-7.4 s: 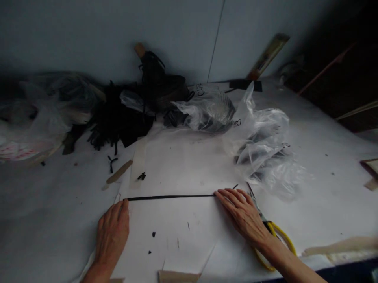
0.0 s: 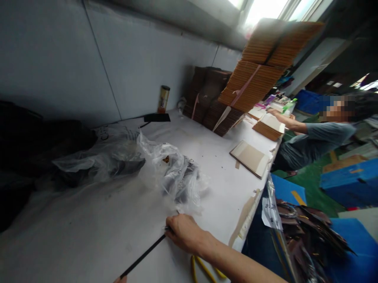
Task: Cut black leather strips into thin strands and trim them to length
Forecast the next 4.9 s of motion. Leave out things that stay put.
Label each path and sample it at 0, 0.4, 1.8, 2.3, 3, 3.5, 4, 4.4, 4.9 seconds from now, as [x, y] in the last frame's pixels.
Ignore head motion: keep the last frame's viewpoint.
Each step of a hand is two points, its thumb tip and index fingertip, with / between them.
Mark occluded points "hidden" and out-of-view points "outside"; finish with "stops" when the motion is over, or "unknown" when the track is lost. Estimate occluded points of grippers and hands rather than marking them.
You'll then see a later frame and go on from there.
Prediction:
black leather strip: [139, 260] outside outside outside outside stops
dark marking pen: hidden hidden [182, 241] [182, 239] [193, 220] [190, 223] [188, 224] stops
right hand: [168, 234]/[170, 232] [171, 228]/[171, 229] [186, 238]/[172, 229] [184, 231]/[171, 228] [190, 210]/[183, 215] [180, 221]/[183, 226] [180, 223]/[182, 227] stops

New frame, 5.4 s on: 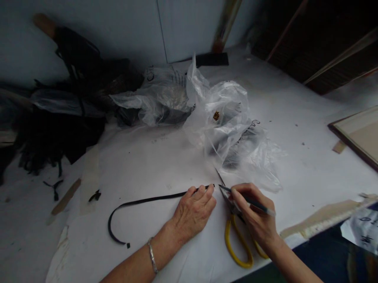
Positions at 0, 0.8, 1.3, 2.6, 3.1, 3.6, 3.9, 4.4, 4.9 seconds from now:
black leather strip: [139, 201] [136, 206] [136, 205] [155, 200] [149, 208] [144, 210] [146, 208] [145, 208] [141, 210]
dark marking pen: [247, 200] [226, 205] [221, 213] hidden hidden [205, 206] [211, 204] stops
left hand: [210, 205]/[211, 202] [202, 214]/[204, 204] [203, 212]/[207, 203] [95, 231]/[96, 233] [79, 233]/[83, 235] [79, 230]/[76, 237] [74, 231]/[74, 237] [71, 243]/[80, 236] [53, 264]/[74, 237]
right hand: [231, 193]/[231, 195] [217, 201]/[210, 191] [223, 215]/[208, 203] unknown

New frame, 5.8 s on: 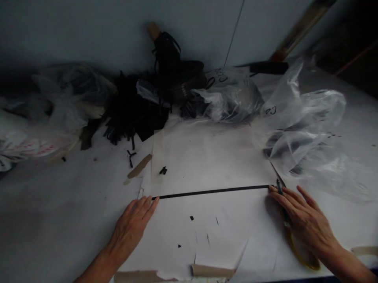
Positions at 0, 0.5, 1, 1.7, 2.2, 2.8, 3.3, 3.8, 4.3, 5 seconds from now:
black leather strip: [210, 191] [212, 192] [203, 193] [207, 192] [208, 193] [162, 198] [186, 204] [145, 199] [183, 202] [193, 200]
dark marking pen: [283, 203] [279, 202] [275, 201] [291, 204] [236, 200] [165, 195] [149, 193] [149, 192] [149, 191] [170, 212]
left hand: [140, 213]/[158, 200] [145, 220]/[156, 200] [148, 223]/[155, 200] [151, 219]/[156, 200] [148, 222]/[153, 199] [149, 223]/[150, 200] [152, 218]/[149, 201] [152, 219]/[150, 201] [152, 220]/[149, 201] [149, 221]/[150, 200]

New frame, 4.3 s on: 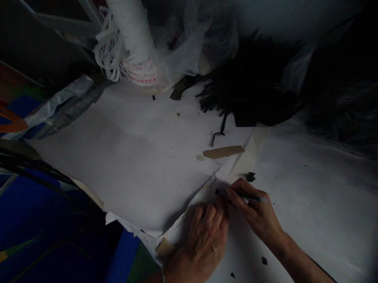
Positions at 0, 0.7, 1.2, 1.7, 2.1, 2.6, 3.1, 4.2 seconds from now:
black leather strip: [316, 263] [329, 272] [317, 261] [327, 266] outside hidden outside [350, 279]
dark marking pen: [246, 196] [293, 262] outside outside hidden hidden outside outside
left hand: [220, 223]/[226, 200] [213, 220]/[227, 200] [221, 220]/[252, 214] [226, 224]/[249, 213] outside/[272, 269] unknown
right hand: [229, 190]/[231, 197] [278, 249]/[270, 246] outside outside unknown

